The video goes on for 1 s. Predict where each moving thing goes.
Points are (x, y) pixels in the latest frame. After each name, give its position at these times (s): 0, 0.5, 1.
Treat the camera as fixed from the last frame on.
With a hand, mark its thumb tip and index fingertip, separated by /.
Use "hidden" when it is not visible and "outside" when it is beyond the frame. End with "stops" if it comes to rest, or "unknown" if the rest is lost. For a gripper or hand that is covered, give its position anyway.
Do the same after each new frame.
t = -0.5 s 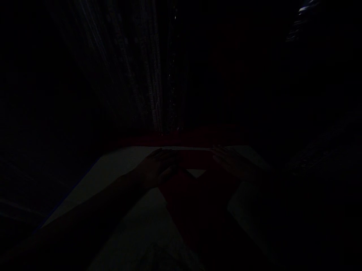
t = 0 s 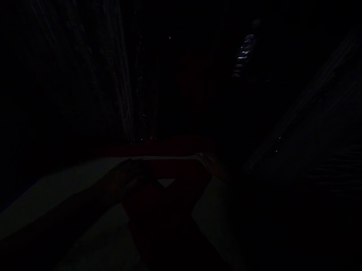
right hand: (200, 154)/(196, 155) (194, 159)/(195, 162) (191, 159)/(189, 161)

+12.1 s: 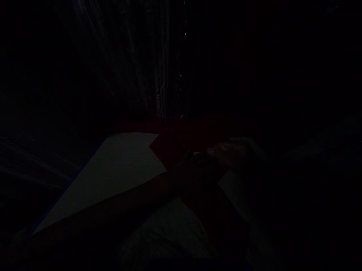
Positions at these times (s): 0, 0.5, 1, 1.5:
right hand: (204, 148)/(222, 160) (214, 137)/(225, 150) (219, 140)/(235, 152) (224, 138)/(224, 150)

